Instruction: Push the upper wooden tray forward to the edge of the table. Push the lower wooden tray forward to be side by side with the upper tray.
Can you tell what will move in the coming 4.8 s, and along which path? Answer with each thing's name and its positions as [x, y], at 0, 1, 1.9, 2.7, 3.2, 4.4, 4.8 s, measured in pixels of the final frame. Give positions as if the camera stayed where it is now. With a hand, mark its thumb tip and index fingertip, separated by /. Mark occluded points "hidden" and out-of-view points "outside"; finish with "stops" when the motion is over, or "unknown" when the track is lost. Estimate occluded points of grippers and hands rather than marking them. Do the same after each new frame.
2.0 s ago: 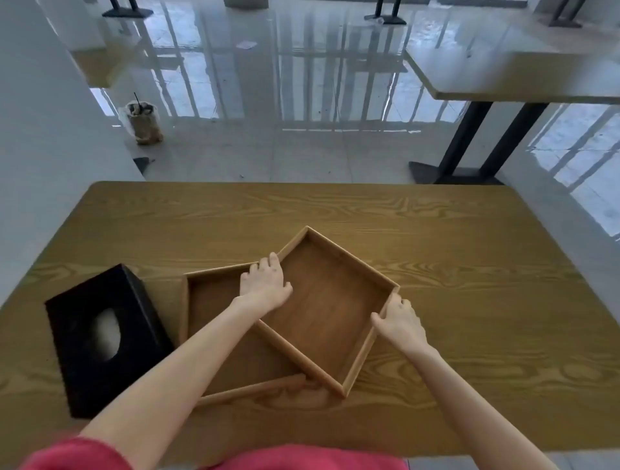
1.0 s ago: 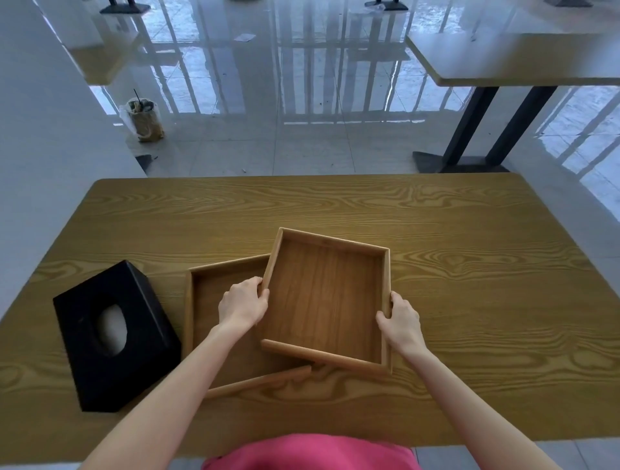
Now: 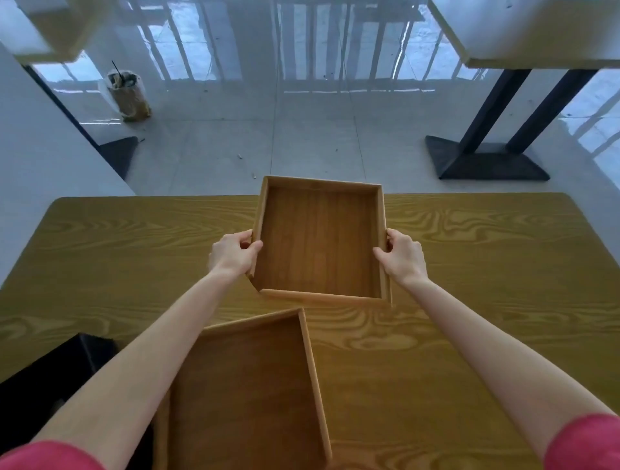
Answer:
square wooden tray: [242, 399] [242, 399] [242, 399] [253, 405] [283, 401] [230, 312] [201, 254]
left hand: [259, 239]/[248, 229] [319, 280]/[316, 249] [307, 282]/[300, 254] [238, 334]/[251, 305] [225, 369]/[202, 330] [139, 308]/[134, 281] [124, 237]/[120, 216]
right hand: [378, 247]/[379, 245] [341, 285]/[355, 242] [343, 281]/[354, 246] [309, 353]/[316, 338] [344, 362]/[352, 348] [289, 300]/[300, 281] [251, 236]/[263, 230]

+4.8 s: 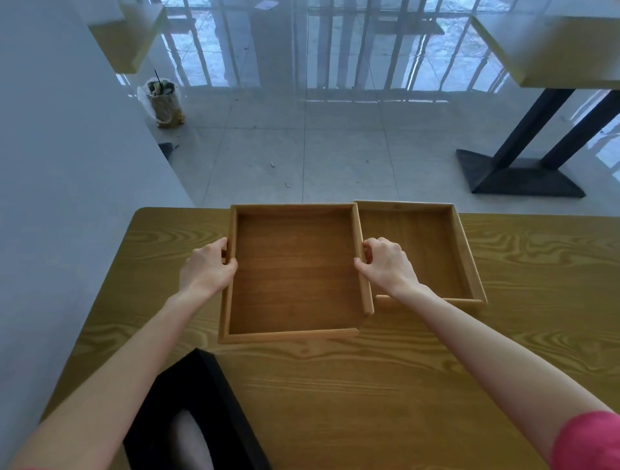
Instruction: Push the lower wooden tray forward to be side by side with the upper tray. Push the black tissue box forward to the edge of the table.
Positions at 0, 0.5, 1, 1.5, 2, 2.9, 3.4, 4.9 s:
square wooden tray: [295, 270] [296, 255] [295, 253] [297, 254] stops
black tissue box: [194, 431] [194, 431] [194, 431] [194, 431] [194, 431] [194, 431] [194, 431] [267, 389]
left hand: [234, 253]/[226, 232] [244, 237]/[239, 225] [276, 249]/[266, 224] [312, 305]/[323, 275] [311, 300]/[324, 274] [305, 315]/[299, 284] [235, 369]/[222, 329] [219, 392]/[191, 365]
right hand: [355, 256]/[362, 249] [346, 242]/[356, 234] [356, 251]/[363, 233] [394, 299]/[375, 273] [391, 298]/[374, 274] [365, 320]/[360, 287] [299, 397]/[296, 360] [272, 394]/[274, 354]

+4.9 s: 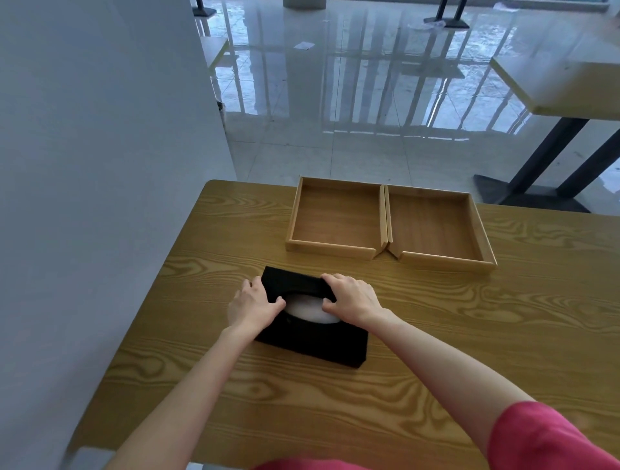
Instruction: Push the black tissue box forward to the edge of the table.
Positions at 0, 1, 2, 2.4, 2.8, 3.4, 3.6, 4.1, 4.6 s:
black tissue box: [310, 314] [311, 314] [253, 219] [245, 204] [248, 215] [246, 212] [244, 205] [240, 195] [240, 192]
left hand: [281, 294]/[258, 278] [276, 308]/[258, 293] [219, 206]/[201, 196] [216, 192]/[203, 186] [222, 206]/[203, 192] [229, 229]/[228, 196] [225, 222]/[225, 190] [221, 211]/[221, 184] [228, 200]/[221, 173]
right hand: [323, 297]/[323, 274] [342, 318]/[366, 293] [275, 201]/[293, 190] [265, 187]/[281, 180] [268, 200]/[284, 181] [263, 220]/[267, 190] [261, 218]/[267, 189] [253, 201]/[258, 172] [257, 200]/[260, 171]

